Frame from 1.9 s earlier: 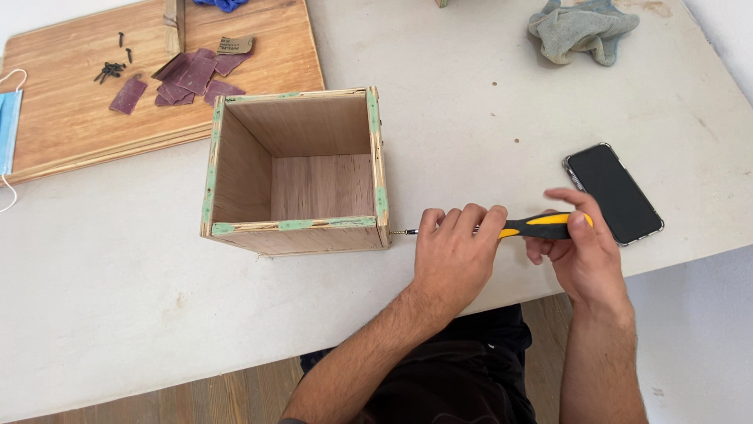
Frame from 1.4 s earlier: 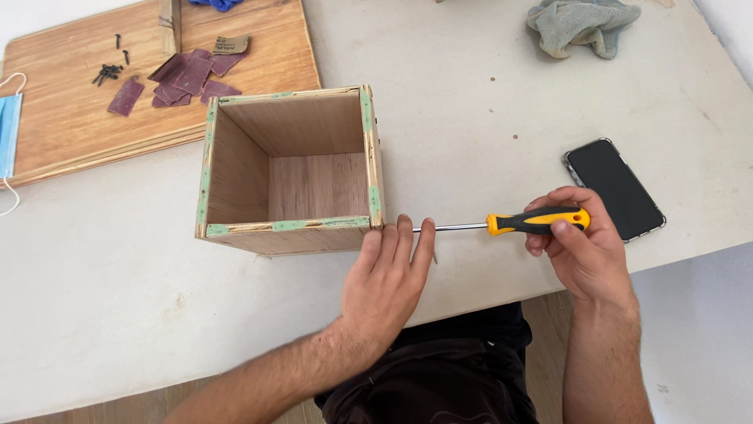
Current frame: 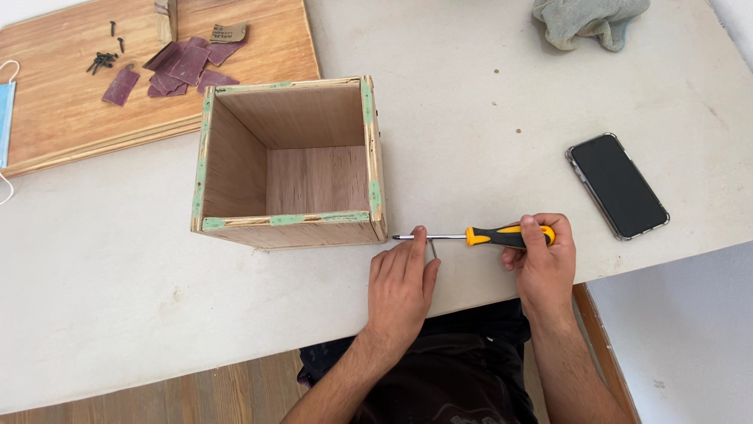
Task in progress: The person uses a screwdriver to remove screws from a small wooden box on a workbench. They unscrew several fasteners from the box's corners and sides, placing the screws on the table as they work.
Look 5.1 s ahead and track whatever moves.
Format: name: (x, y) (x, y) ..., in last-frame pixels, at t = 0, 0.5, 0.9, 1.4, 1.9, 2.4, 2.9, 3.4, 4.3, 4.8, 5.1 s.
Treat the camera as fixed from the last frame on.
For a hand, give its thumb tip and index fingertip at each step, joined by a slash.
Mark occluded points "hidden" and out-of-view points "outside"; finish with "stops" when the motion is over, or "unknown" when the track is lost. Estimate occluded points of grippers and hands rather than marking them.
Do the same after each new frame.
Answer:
yellow and black screwdriver: (482, 236) (475, 232) (476, 234) (484, 233) (487, 233) (485, 237) (488, 242) (485, 241) (485, 254) (477, 260) (478, 263)
metal screw: hidden (420, 222) (385, 218) stops
left hand: (435, 260)/(422, 229) (432, 258)/(418, 225) (434, 257)/(426, 227) (484, 242)/(474, 220) (492, 244)/(477, 219) (486, 247)/(475, 227) (495, 255)/(480, 232) (493, 254)/(477, 229) (473, 262)/(474, 245) (470, 259)/(467, 247) (450, 259)/(465, 257)
right hand: (530, 219)/(530, 225) (509, 224)/(511, 217) (502, 247)/(496, 220) (507, 238)/(512, 209) (509, 245)/(516, 221) (505, 251)/(516, 227) (506, 255)/(514, 235) (498, 253)/(501, 232) (494, 270)/(497, 240) (492, 272)/(492, 246) (492, 281)/(488, 254)

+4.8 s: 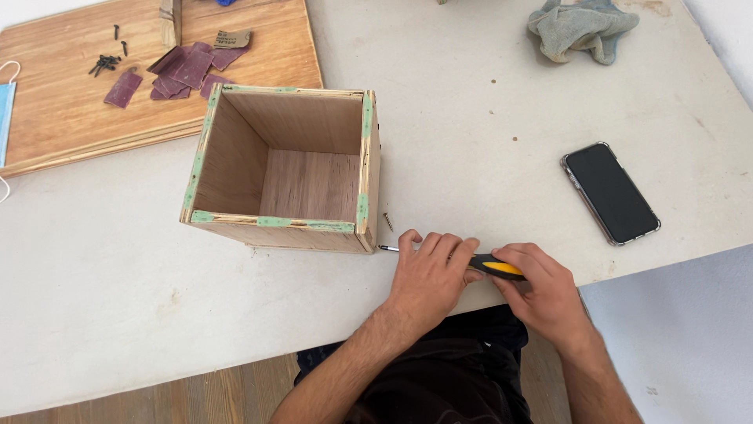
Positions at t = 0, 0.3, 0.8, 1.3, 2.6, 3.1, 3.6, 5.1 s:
yellow and black screwdriver: (478, 263) (479, 265) (482, 266) (474, 262) (470, 262) (461, 270) (467, 253) (483, 224)
open plywood box with green-marked rim: (285, 168) (285, 168) (285, 168) (285, 168) (285, 168) (285, 168) (288, 164) (298, 160)
left hand: (471, 261)/(468, 250) (452, 261)/(466, 260) (478, 275)/(472, 251) (470, 269)/(464, 249) (467, 269)/(460, 251) (453, 288)/(440, 264) (353, 234)/(323, 211) (377, 223)/(344, 200)
right hand: (492, 274)/(492, 249) (492, 283)/(488, 257) (496, 280)/(491, 257) (489, 277)/(482, 251) (481, 276)/(480, 250) (479, 283)/(473, 259) (484, 263)/(480, 241) (491, 233)/(487, 214)

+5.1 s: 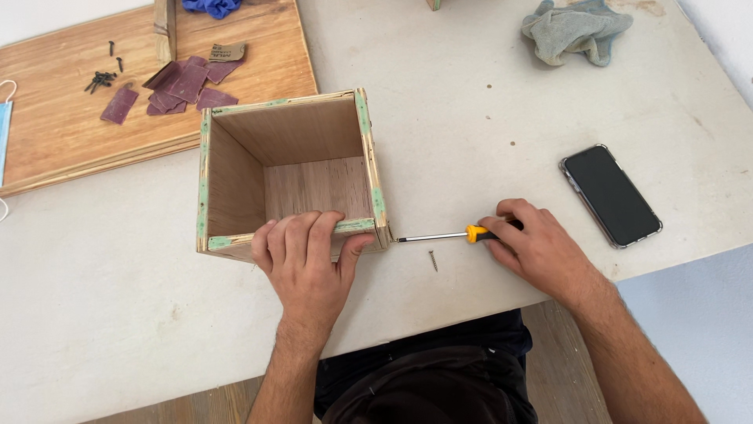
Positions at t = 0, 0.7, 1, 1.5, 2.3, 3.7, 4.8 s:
yellow and black screwdriver: (480, 233) (481, 232) (482, 232) (484, 228) (486, 227) (513, 236) (515, 249)
metal screw: (394, 240) (394, 240) (394, 240) (394, 240) (394, 240) (413, 249) hidden
left hand: (372, 238)/(338, 215) (373, 238)/(337, 215) (374, 239)/(338, 215) (373, 240)/(338, 216) (420, 288)/(415, 268) (447, 284)/(431, 244) (435, 255)/(434, 232)
right hand: (488, 242)/(483, 223) (491, 243)/(485, 223) (494, 238)/(489, 220) (498, 229)/(492, 214) (494, 230)/(492, 212) (520, 235)/(515, 225) (520, 255)/(511, 237)

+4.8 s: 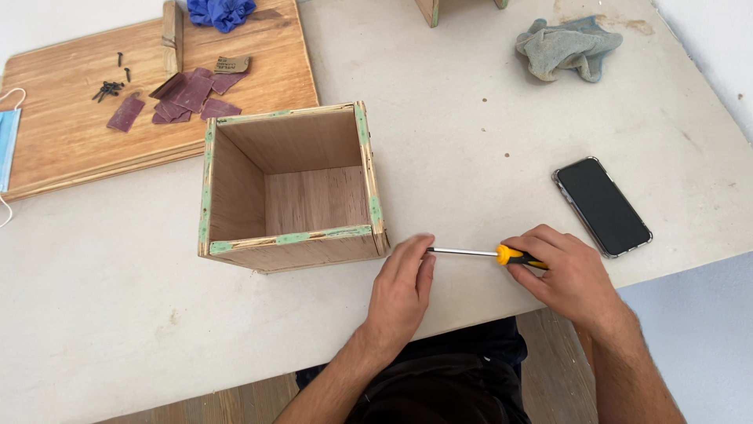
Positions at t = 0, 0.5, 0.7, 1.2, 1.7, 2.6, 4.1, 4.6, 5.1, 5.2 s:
yellow and black screwdriver: (508, 256) (529, 259) (526, 257) (525, 256) (529, 255) (506, 208) (465, 186) stops
open plywood box with green-marked rim: (292, 186) (292, 186) (292, 186) (292, 186) (292, 186) (284, 183) (287, 240) (282, 241) stops
left hand: (430, 260)/(430, 238) (415, 278)/(432, 255) (405, 271)/(418, 243) (424, 250)/(419, 228) (465, 178)/(471, 170) (355, 249)/(317, 231) (357, 152)/(355, 162) (357, 153)/(345, 171) stops
right hand: (513, 261)/(504, 244) (528, 271)/(527, 252) (525, 269)/(523, 250) (522, 268)/(523, 247) (527, 265)/(527, 246) (515, 248)/(524, 222) (514, 178)/(508, 178) stops

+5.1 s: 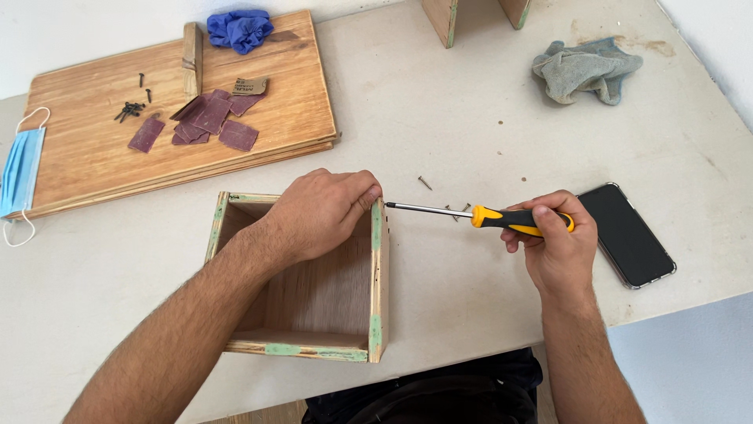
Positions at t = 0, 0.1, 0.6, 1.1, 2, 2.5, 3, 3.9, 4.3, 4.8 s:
yellow and black screwdriver: (485, 217) (484, 217) (487, 198) (488, 196) (483, 195) (483, 185) stops
left hand: (376, 186)/(365, 205) (375, 186)/(364, 205) (374, 192)/(363, 202) (457, 202)/(452, 194) (422, 202)/(415, 217) (414, 193)/(409, 217) (418, 191)/(416, 214) (417, 192)/(413, 213) stops
right hand: (537, 208)/(531, 206) (537, 208)/(528, 206) (529, 209)/(527, 189) (517, 210)/(528, 178) (538, 203)/(526, 165) (541, 199)/(537, 157) (537, 199)/(539, 172) (547, 182)/(530, 166) (555, 190)/(534, 166) (549, 197)/(545, 161)

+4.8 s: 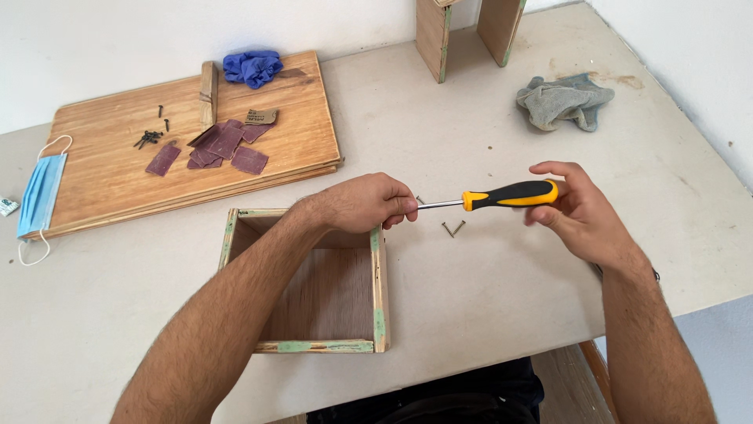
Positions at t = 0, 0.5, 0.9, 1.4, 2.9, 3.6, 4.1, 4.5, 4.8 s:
left hand: (416, 205)/(410, 224) (416, 205)/(409, 226) (416, 208)/(411, 223) (416, 207)/(413, 225) (411, 206)/(403, 228) (410, 210)/(403, 225) (410, 214)/(404, 219) (417, 179)/(410, 210) (413, 168)/(394, 193)
right hand: (534, 210)/(529, 179) (526, 213)/(531, 176) (523, 217)/(528, 178) (531, 210)/(527, 181) (541, 200)/(539, 180) (546, 188)/(527, 177) (560, 191)/(552, 170) (564, 194)/(562, 166) (569, 194)/(552, 170)

